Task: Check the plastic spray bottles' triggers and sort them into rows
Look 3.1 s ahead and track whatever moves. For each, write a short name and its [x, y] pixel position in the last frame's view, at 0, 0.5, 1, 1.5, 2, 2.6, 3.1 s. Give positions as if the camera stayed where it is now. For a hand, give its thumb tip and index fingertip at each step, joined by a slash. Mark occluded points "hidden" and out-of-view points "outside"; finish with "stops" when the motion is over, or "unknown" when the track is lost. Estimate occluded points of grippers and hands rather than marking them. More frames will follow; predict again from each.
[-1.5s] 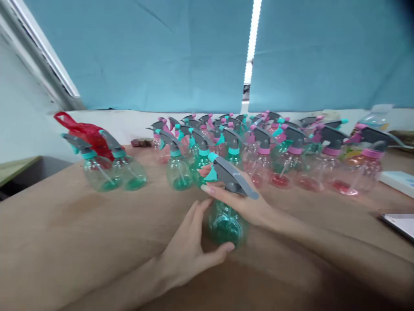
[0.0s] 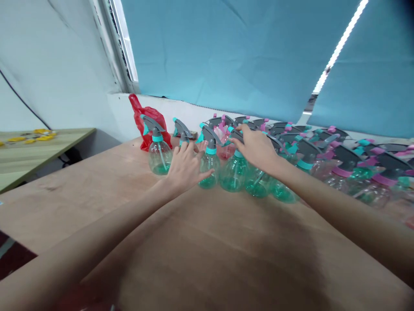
green spray bottle with grey and teal trigger: [234, 163] [235, 165] [252, 193] [324, 229] [371, 228] [387, 235] [393, 238]
left hand: [213, 169]/[206, 152] [215, 167]/[208, 150] [266, 223]/[245, 185] [360, 279]/[319, 216] [341, 273]/[317, 213] [317, 260]/[301, 220] [317, 260]/[303, 220]
right hand: [234, 139]/[237, 130] [235, 141]/[238, 132] [257, 164]/[254, 151] [363, 234]/[337, 196] [384, 203]/[366, 193] [396, 202]/[389, 205] [403, 205]/[385, 210]

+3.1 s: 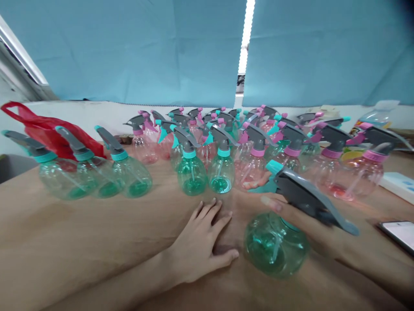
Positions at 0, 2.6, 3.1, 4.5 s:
green spray bottle with grey and teal trigger: [282, 224] hidden [273, 211] [274, 210]
left hand: [237, 258]/[232, 216] [236, 251]/[231, 216] [235, 251]/[231, 216] [234, 248]/[231, 216]

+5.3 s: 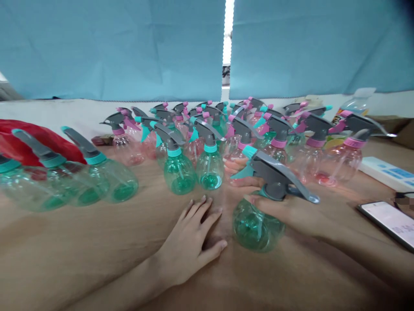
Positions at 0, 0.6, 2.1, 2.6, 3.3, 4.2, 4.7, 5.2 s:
green spray bottle with grey and teal trigger: [261, 205] [262, 205] hidden [263, 205] [263, 205] [264, 207] [266, 208] [240, 219]
left hand: [225, 244]/[222, 212] [226, 245]/[222, 212] [224, 244]/[222, 212] [225, 244]/[222, 212] [224, 243]/[222, 211] [225, 244]/[222, 212] [224, 242]/[221, 212] [227, 254]/[219, 208]

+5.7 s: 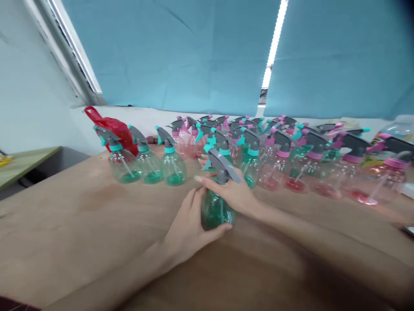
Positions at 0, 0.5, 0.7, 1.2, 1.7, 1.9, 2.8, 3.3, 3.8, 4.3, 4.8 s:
green spray bottle with grey and teal trigger: [218, 194] [193, 179] [194, 174] [195, 166] [196, 162] stops
darker green spray bottle with grey and teal trigger: [224, 154] [224, 154] [224, 154] [224, 154] [221, 163] [222, 166] [270, 207] [299, 205] [305, 195] stops
left hand: [226, 223]/[212, 186] [201, 196]/[188, 173] [200, 188]/[187, 169] [203, 177]/[188, 165] [205, 175]/[190, 156] [205, 179]/[188, 160] [278, 241]/[264, 191] [308, 243]/[289, 196] [263, 229]/[259, 199] [264, 229]/[259, 202] [264, 226]/[258, 202]
right hand: [199, 180]/[202, 166] [192, 174]/[197, 152] [218, 149]/[222, 143] [218, 141]/[222, 133] [220, 140]/[222, 135] [220, 142]/[222, 137] [285, 206]/[274, 179] [295, 179]/[289, 172] [295, 171]/[291, 170] [298, 173]/[290, 173] [295, 174]/[285, 171]

